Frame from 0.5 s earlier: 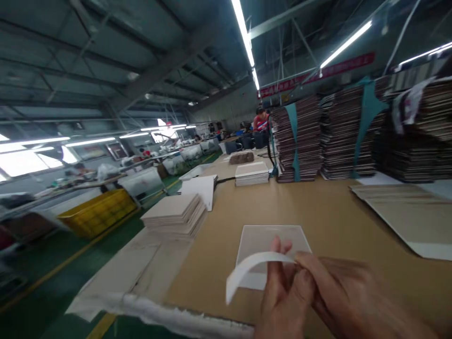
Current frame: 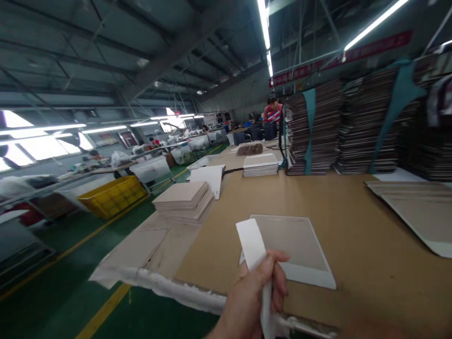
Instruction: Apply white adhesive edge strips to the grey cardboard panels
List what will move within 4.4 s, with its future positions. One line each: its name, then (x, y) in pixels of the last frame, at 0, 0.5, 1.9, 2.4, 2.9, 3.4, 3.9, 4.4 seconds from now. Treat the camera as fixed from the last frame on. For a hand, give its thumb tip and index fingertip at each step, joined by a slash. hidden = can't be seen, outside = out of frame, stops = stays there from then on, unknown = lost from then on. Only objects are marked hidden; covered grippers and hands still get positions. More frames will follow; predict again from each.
bundle of white adhesive strips: (260, 268) (276, 285) (301, 302) (301, 295) (300, 292) (300, 285) (292, 282) (286, 281)
left hand: (271, 254)/(283, 256) (289, 289)/(303, 309) (313, 304)/(324, 337) (313, 303)/(325, 326) (310, 295)/(321, 319) (309, 292)/(319, 313) (295, 280)/(311, 303) (297, 284)/(309, 305)

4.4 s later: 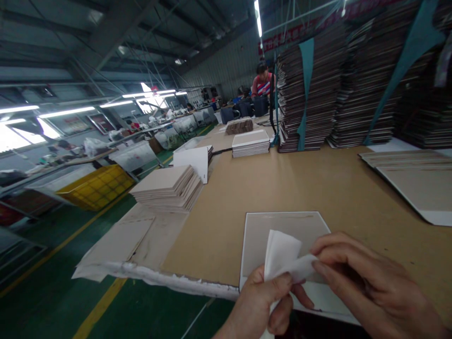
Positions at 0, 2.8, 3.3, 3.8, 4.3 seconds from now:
grey cardboard panel with brown back: (293, 255) (288, 238) (285, 236) (285, 235) (287, 241)
bundle of white adhesive strips: (279, 268) (240, 212) (239, 212) (239, 211) (244, 214)
single white adhesive strip: (298, 269) (285, 218) stops
left hand: (292, 273)/(304, 290) (251, 219)/(245, 217) (253, 214)/(244, 218) (253, 212)/(245, 215) (253, 215)/(253, 218)

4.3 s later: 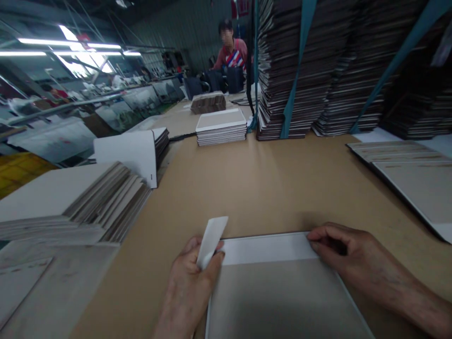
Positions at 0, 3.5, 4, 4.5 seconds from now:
grey cardboard panel with brown back: (277, 294) (223, 118) (220, 121) (216, 117)
bundle of white adhesive strips: (210, 247) hidden hidden (198, 229)
right hand: (313, 242)/(308, 248) (217, 116)/(218, 120) (210, 125)/(212, 130) (270, 186)/(273, 193)

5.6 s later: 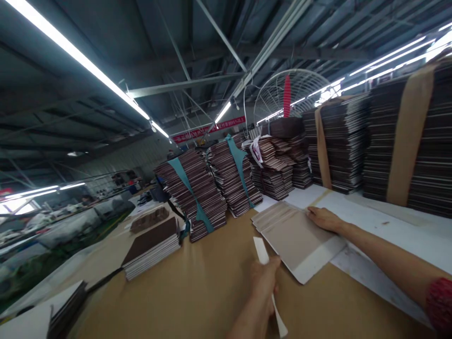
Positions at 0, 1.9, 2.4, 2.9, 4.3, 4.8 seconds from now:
bundle of white adhesive strips: (268, 278) (268, 273) (260, 287) outside hidden hidden
fanned batch of grey cardboard panels: (298, 235) (296, 240) (299, 250) outside outside outside
left hand: (279, 257)/(275, 264) (280, 269)/(276, 266) (277, 277)/(267, 274) outside unknown
right hand: (305, 215)/(307, 212) (297, 214)/(300, 218) (299, 222)/(301, 227) (295, 320)/(301, 311) unknown

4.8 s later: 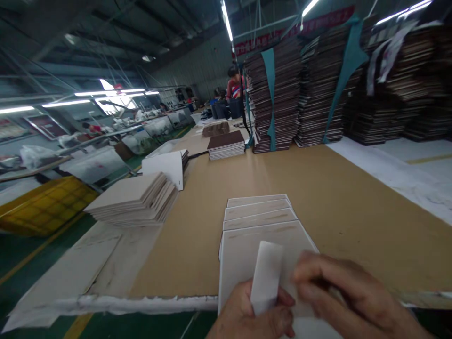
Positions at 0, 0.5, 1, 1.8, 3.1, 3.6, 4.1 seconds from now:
bundle of white adhesive strips: (266, 282) (264, 287) (266, 277) (262, 272) (250, 267) (248, 267) (237, 274)
left hand: (293, 313)/(287, 305) (291, 323)/(289, 311) (277, 285)/(289, 305) (268, 277)/(283, 291) (248, 249)/(262, 300) (243, 246)/(266, 299) (224, 244)/(254, 259)
right hand: (295, 268)/(293, 279) (277, 256)/(291, 282) (278, 251)/(276, 269) (274, 246)/(274, 262) (276, 245)/(272, 254) (277, 253)/(272, 259) (276, 233)/(276, 242)

